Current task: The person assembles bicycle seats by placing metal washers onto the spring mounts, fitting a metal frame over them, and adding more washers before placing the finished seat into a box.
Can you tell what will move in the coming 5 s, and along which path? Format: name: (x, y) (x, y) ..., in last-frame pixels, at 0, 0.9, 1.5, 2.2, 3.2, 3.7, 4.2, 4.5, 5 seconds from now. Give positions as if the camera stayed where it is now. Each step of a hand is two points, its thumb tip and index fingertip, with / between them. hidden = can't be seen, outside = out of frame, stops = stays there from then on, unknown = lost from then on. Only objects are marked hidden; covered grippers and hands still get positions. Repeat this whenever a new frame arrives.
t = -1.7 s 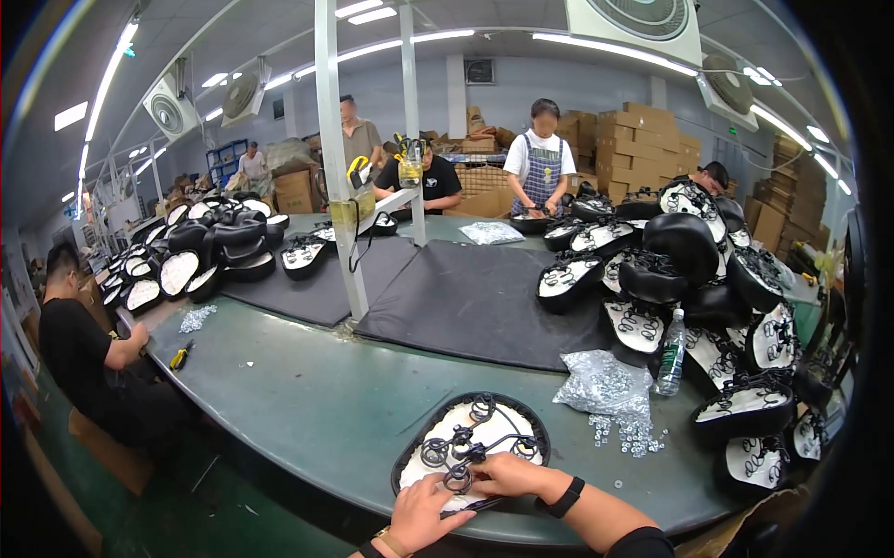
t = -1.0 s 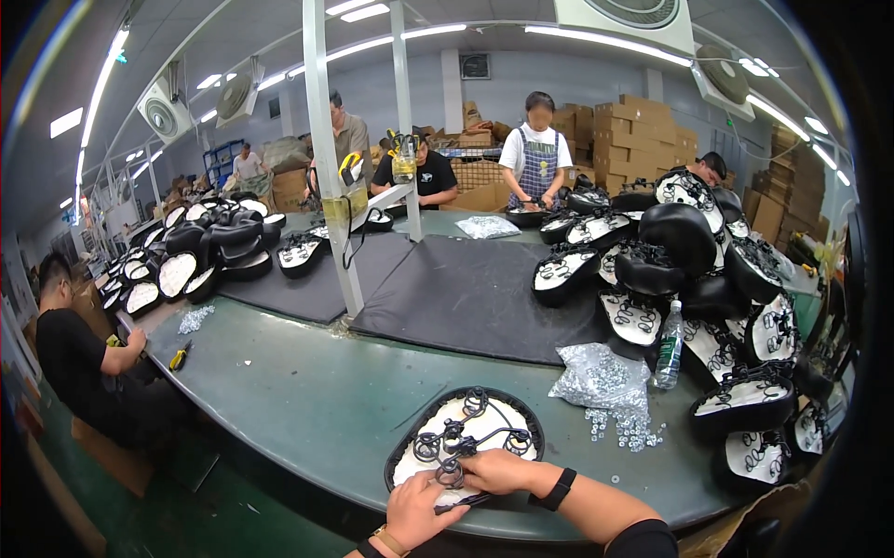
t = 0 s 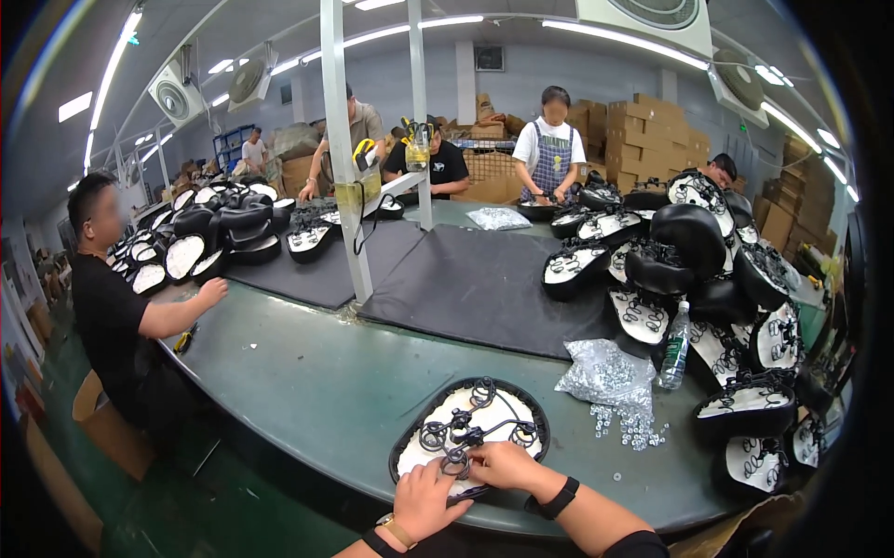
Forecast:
small silver washer nut: hidden hidden hidden hidden hidden (450, 503) (479, 477) (475, 471) hidden
left hand: (468, 500)/(459, 464) (456, 503)/(450, 465) (434, 455)/(446, 441) (438, 453)/(455, 439) (431, 462)/(439, 456) (445, 505)/(449, 497) (454, 505)/(445, 481) (461, 507)/(451, 465) (465, 500)/(463, 468)
right hand: (467, 469)/(463, 460) (478, 462)/(476, 454) (463, 455)/(465, 454) (474, 453)/(487, 456) (472, 457)/(486, 458) (464, 504)/(460, 494) (484, 479)/(483, 472) (476, 475)/(476, 468) (474, 471)/(479, 468)

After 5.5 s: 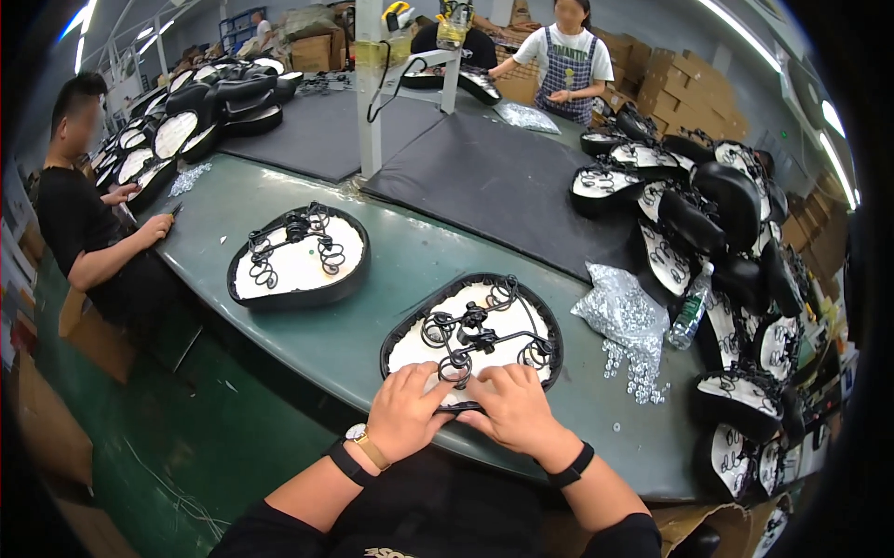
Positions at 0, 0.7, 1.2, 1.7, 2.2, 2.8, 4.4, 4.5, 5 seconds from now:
right hand: (463, 416)/(469, 382) (453, 421)/(465, 394) (450, 420)/(463, 395) (453, 420)/(466, 390) (453, 424)/(465, 390) (452, 421)/(471, 388) (447, 428)/(464, 397) (449, 423)/(468, 392) (465, 419)/(463, 401)

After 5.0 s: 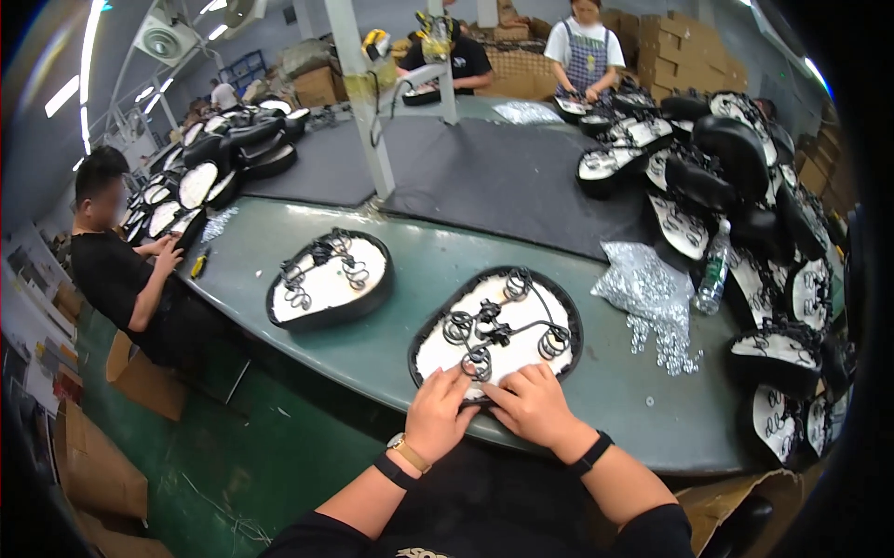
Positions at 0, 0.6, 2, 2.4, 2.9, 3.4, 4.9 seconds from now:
black bicycle seat with white underside and springs: (496, 336) (694, 392) hidden hidden hidden hidden hidden
black bicycle seat with white underside and springs: (330, 279) (346, 267) (536, 357) (538, 362) (538, 364) (537, 361) (533, 354)
small silver washer nut: hidden hidden hidden hidden (610, 425) (610, 425) (531, 393)
left hand: (474, 409)/(471, 368) (344, 307)/(330, 294) (456, 396)/(483, 389) (459, 397)/(492, 383) (467, 414)/(497, 390) (473, 416)/(501, 389) (504, 437)/(509, 405)
right hand: (496, 408)/(491, 391) (670, 462)/(681, 451) (635, 389)/(637, 376) (617, 406)/(620, 403) (612, 428)/(617, 428) (611, 430)/(615, 426) (534, 408)/(532, 394)

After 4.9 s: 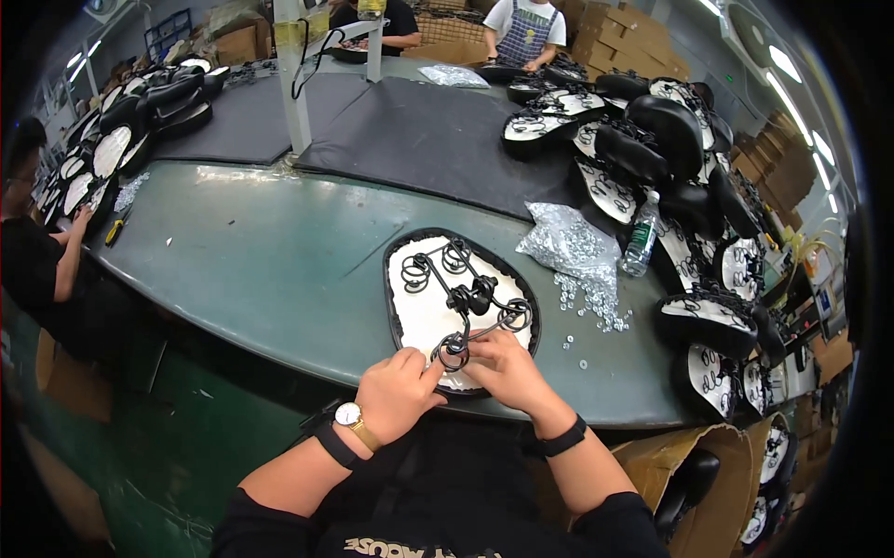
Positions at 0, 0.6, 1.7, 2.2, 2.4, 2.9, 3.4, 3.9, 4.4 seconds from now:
right hand: (463, 368)/(459, 353) (443, 393)/(446, 361) (437, 393)/(439, 364) (445, 391)/(445, 365) (443, 390)/(447, 363) (443, 387)/(445, 362) (441, 385)/(447, 359) (439, 387)/(447, 362) (437, 388)/(441, 364)

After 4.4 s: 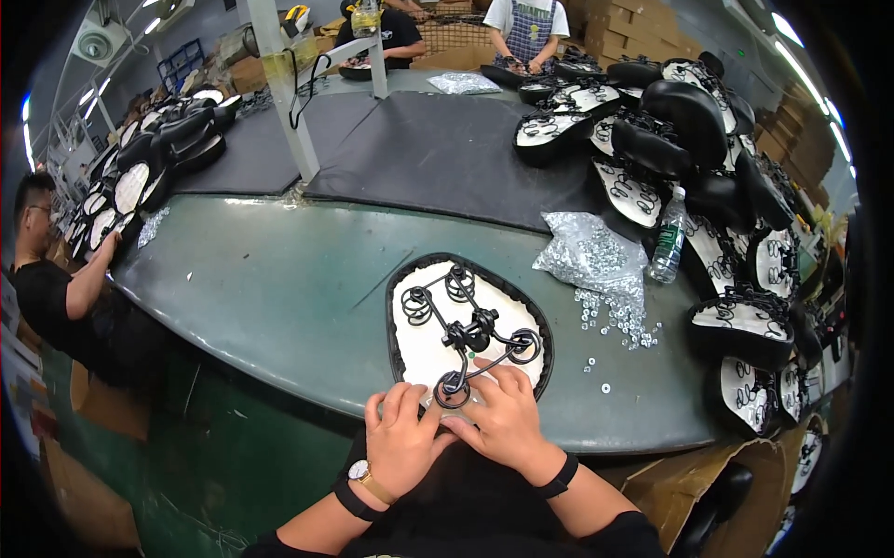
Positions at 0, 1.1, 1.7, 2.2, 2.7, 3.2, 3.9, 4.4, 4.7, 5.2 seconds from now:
black bicycle seat with white underside and springs: (468, 332) (470, 335) (473, 339) (464, 342) (449, 338) (456, 341) (467, 358) (468, 359) (470, 350) (463, 348)
small silver washer nut: (587, 368) (587, 368) (587, 368) (587, 368) (587, 368) (584, 387) (578, 414) (500, 419) (463, 389) hidden
left hand: (449, 433)/(444, 399) (445, 434)/(439, 396) (440, 433)/(439, 399) (443, 435)/(436, 400) (362, 389)/(354, 368) (460, 435)/(448, 426) (452, 451)/(432, 441) (453, 445)/(451, 411) (440, 433)/(440, 397) (450, 433)/(447, 399)
right hand: (447, 421)/(451, 397) (454, 415)/(460, 391) (447, 427)/(459, 396) (519, 360)/(517, 350) (498, 403)/(508, 401) (578, 373)/(585, 365) (579, 415)/(583, 411) (509, 419)/(509, 412) (472, 399)/(472, 391) (465, 395)/(464, 386)

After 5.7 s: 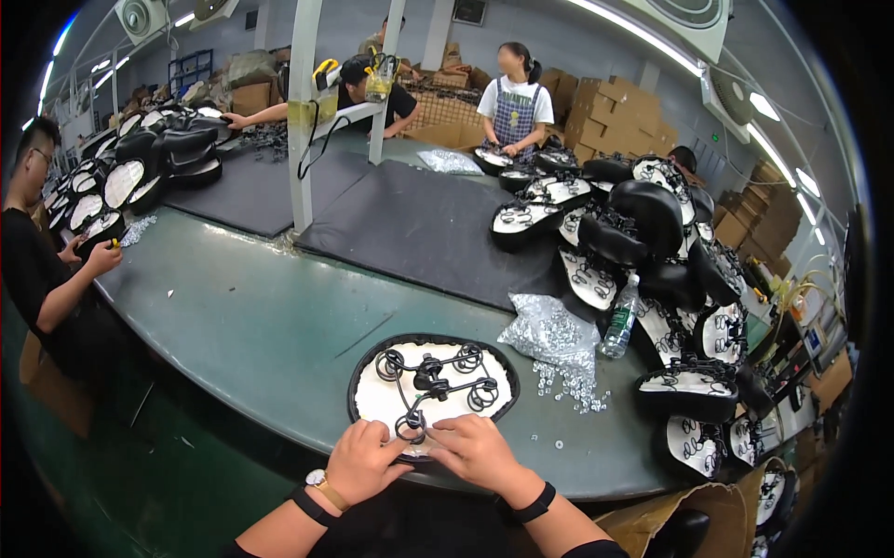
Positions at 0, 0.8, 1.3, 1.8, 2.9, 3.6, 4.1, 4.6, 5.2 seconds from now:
black bicycle seat with white underside and springs: (433, 393) (430, 379) (431, 381) (430, 381) (433, 414) (452, 409) stops
small silver washer nut: (534, 437) (534, 437) (534, 437) hidden (532, 440) (453, 451) hidden hidden hidden
left hand: (407, 468)/(416, 435) (396, 450)/(397, 418) (396, 453)/(393, 412) (406, 452)/(393, 405) (380, 404)/(374, 370) (434, 485)/(427, 443) (442, 494)/(441, 451) (445, 497)/(441, 451) (446, 498)/(432, 453)
right hand: (431, 452)/(430, 433) (400, 449)/(409, 417) (405, 451)/(413, 425) (505, 363)/(509, 343) (528, 444)/(528, 440) (451, 455)/(454, 450) (447, 446)/(444, 442) (455, 466)/(454, 450) (426, 473)/(442, 460)

